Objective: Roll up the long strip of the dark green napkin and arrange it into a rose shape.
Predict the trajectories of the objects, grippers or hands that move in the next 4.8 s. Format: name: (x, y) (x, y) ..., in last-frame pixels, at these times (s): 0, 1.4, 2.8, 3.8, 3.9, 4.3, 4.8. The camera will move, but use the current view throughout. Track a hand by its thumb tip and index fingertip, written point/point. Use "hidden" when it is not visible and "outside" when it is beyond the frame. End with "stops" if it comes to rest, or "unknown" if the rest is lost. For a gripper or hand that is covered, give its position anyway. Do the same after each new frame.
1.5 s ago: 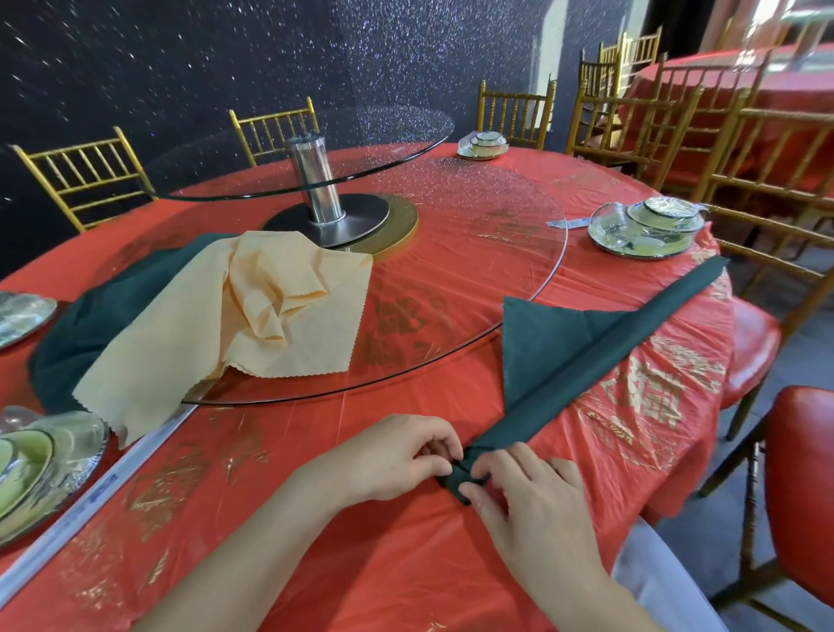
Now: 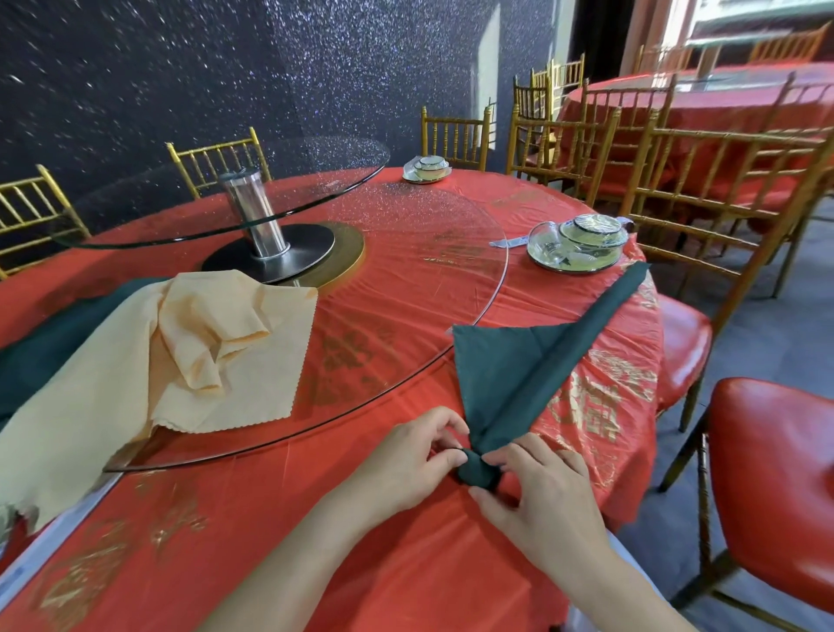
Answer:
dark green cloth napkin: (532, 371) (537, 371) (546, 405) (544, 414) (542, 428) (545, 474) (555, 439)
left hand: (464, 451)/(471, 440) (498, 469)/(511, 440) (548, 484)/(543, 465) (553, 498)/(553, 455) (555, 505)/(553, 467) (564, 460)/(557, 446) (577, 478)/(560, 423)
right hand: (474, 492)/(486, 470) (513, 467)/(516, 451) (565, 483)/(553, 455) (545, 374)/(539, 345) (539, 383)/(531, 356) (585, 429)/(562, 417) (569, 438)/(550, 412)

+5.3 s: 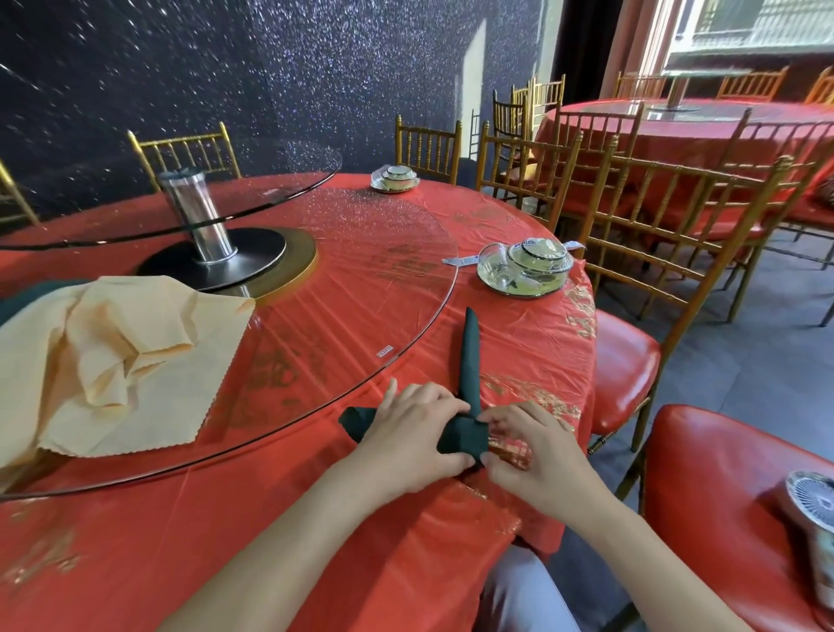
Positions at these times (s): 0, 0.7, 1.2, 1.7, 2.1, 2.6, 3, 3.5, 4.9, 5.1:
dark green cloth napkin: (461, 433) (466, 427) (450, 482) (441, 459) (445, 443) (445, 409) (436, 391) (440, 369) (368, 446) (360, 447)
left hand: (475, 446)/(474, 393) (471, 447)/(476, 396) (461, 511)/(463, 471) (460, 475)/(451, 426) (453, 452)/(451, 392) (443, 431)/(448, 395) (435, 399)/(447, 349) (436, 383)/(443, 337) (380, 459)/(368, 415) (374, 455)/(366, 411)
right hand: (482, 456)/(473, 418) (501, 401)/(465, 384) (485, 460)/(454, 454) (462, 451)/(449, 433) (461, 461)/(448, 429) (454, 388)/(439, 375) (453, 410)/(442, 376) (451, 393)/(450, 330) (382, 461)/(364, 429) (386, 427)/(374, 418)

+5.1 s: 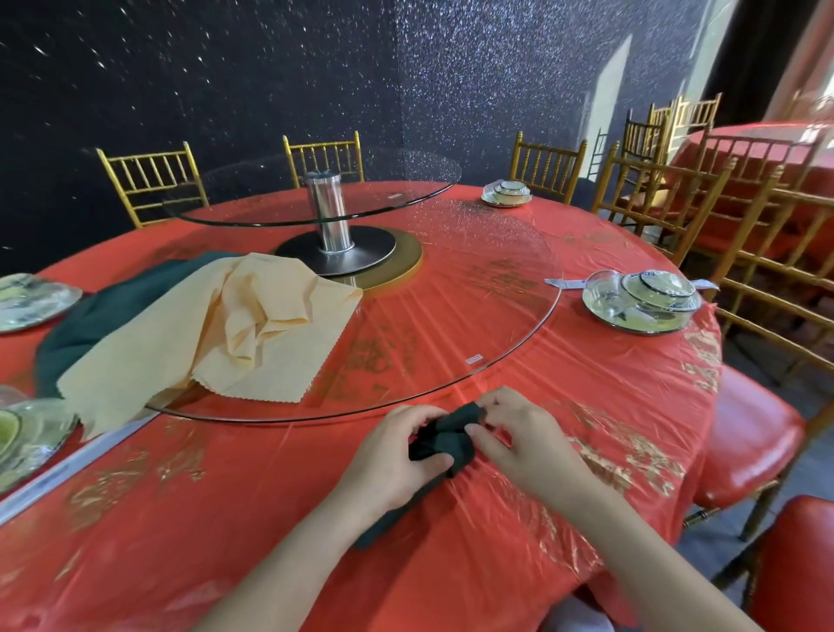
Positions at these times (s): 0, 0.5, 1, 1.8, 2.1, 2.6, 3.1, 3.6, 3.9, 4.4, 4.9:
dark green cloth napkin: (440, 443) (432, 457) (429, 440) (443, 440) (441, 440) (442, 443) (445, 445) (442, 448) (415, 471) (419, 428) (422, 441)
left hand: (452, 454)/(451, 411) (453, 450)/(448, 415) (447, 439)/(446, 418) (437, 423)/(448, 411) (437, 419)/(447, 405) (440, 421)/(447, 420) (439, 425)/(440, 425) (441, 440)/(451, 422) (410, 414)/(427, 401) (362, 359)/(415, 394) (430, 364)/(396, 360)
right hand: (469, 430)/(457, 419) (458, 472)/(459, 447) (460, 429)/(467, 444) (465, 440)/(447, 434) (453, 448)/(451, 439) (461, 430)/(461, 428) (461, 428)/(459, 421) (449, 467)/(453, 446) (447, 479)/(437, 421) (428, 462)/(437, 420) (410, 473)/(454, 459)

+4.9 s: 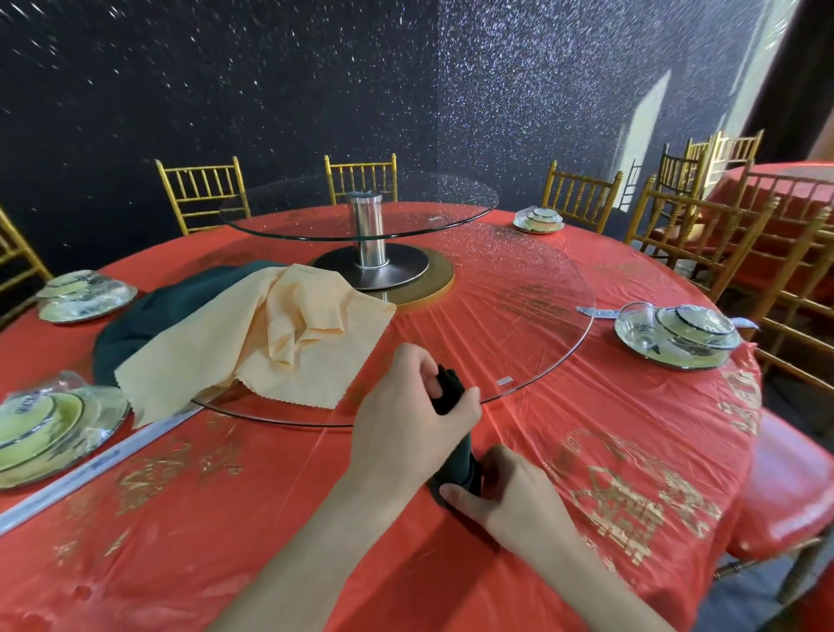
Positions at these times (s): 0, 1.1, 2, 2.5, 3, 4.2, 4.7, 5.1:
dark green cloth napkin: (456, 456) (461, 453) (457, 443) (472, 449) (480, 447) (477, 464) stops
left hand: (471, 381)/(438, 375) (447, 398)/(461, 386) (412, 420)/(415, 383) (411, 427)/(434, 391) (451, 390)/(454, 355) (454, 380)/(447, 360) (452, 417)/(447, 433) (447, 430)/(453, 416)
right hand: (440, 488)/(483, 477) (469, 397)/(456, 394) (497, 407)/(483, 404) (515, 421)/(507, 427) (489, 410)/(495, 425) (487, 424)/(485, 437) (487, 427)/(491, 441) (481, 444)/(490, 439)

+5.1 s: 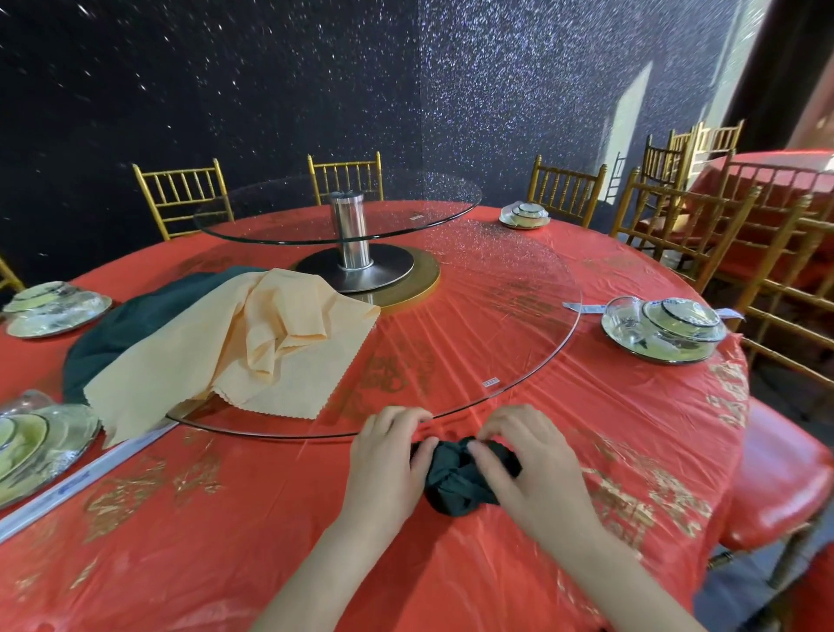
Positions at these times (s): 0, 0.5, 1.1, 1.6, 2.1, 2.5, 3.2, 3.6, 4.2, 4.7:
dark green cloth napkin: (459, 476) (467, 480) (465, 462) (498, 473) (502, 474) (504, 476) (460, 461) (454, 460) stops
left hand: (431, 438)/(437, 423) (451, 480)/(460, 453) (462, 457)/(463, 433) (505, 448)/(501, 418) (501, 466)/(489, 435) (497, 524)/(487, 474) (433, 446)/(388, 382) (426, 444)/(409, 420) (442, 473)/(443, 460) (445, 465)/(441, 462)
right hand: (465, 452)/(474, 446) (464, 511)/(480, 512) (468, 464)/(474, 444) (500, 439)/(507, 458) (509, 438)/(531, 466) (517, 432)/(520, 444) (448, 464)/(460, 407) (442, 468)/(456, 418) (441, 477)/(461, 413) (444, 482)/(460, 413)

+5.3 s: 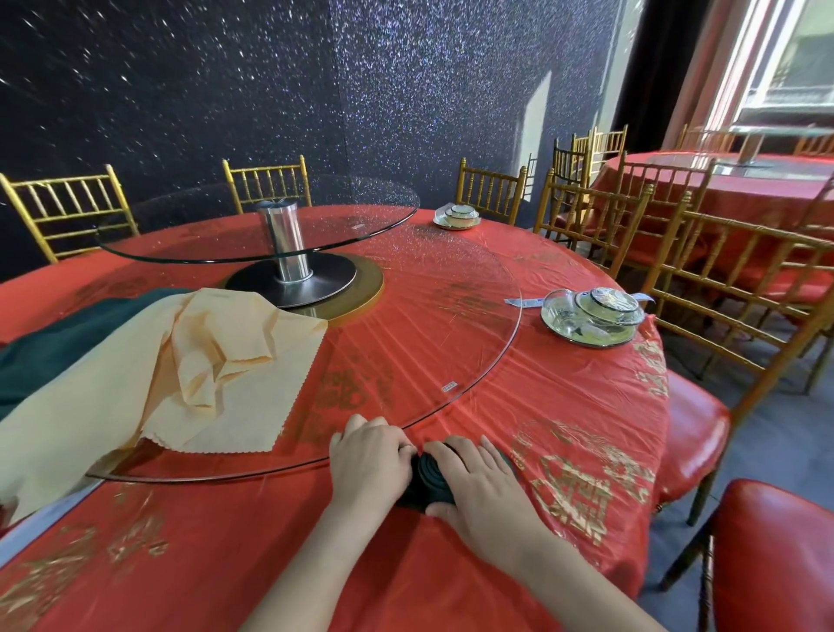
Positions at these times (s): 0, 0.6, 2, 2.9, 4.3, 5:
dark green cloth napkin: (427, 478) (426, 485) (443, 478) (437, 463) outside outside
left hand: (415, 432)/(414, 437) (442, 446)/(419, 434) (446, 448)/(424, 466) (432, 445)/(434, 458) outside outside
right hand: (420, 500)/(421, 435) (414, 531)/(450, 413) (448, 449)/(476, 464) (443, 444)/(445, 433) outside outside/(6, 546)

